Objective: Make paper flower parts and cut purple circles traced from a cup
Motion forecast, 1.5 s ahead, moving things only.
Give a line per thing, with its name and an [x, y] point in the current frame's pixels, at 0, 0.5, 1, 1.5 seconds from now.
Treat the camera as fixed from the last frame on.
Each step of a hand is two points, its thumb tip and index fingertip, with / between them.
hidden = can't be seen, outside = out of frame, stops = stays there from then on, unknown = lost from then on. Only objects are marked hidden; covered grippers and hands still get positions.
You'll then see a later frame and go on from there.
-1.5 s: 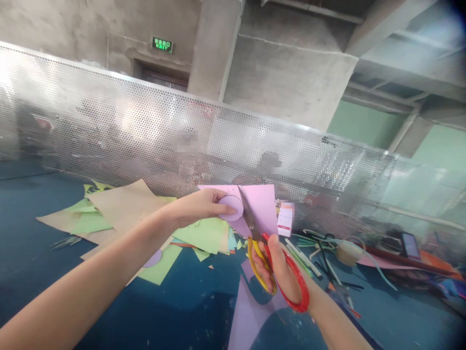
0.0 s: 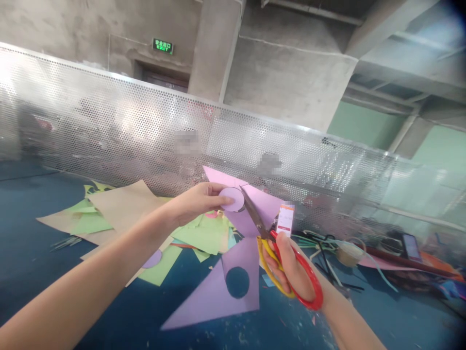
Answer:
purple paper sheet with a round hole: [246, 243] [243, 243] [228, 238] [226, 244]
left hand: [236, 201]/[241, 202] [236, 199]/[241, 200] [233, 195]/[238, 194] [242, 210]/[247, 209]
right hand: [274, 232]/[274, 267] [275, 235]/[269, 268] [272, 231]/[271, 267] [274, 231]/[263, 265]

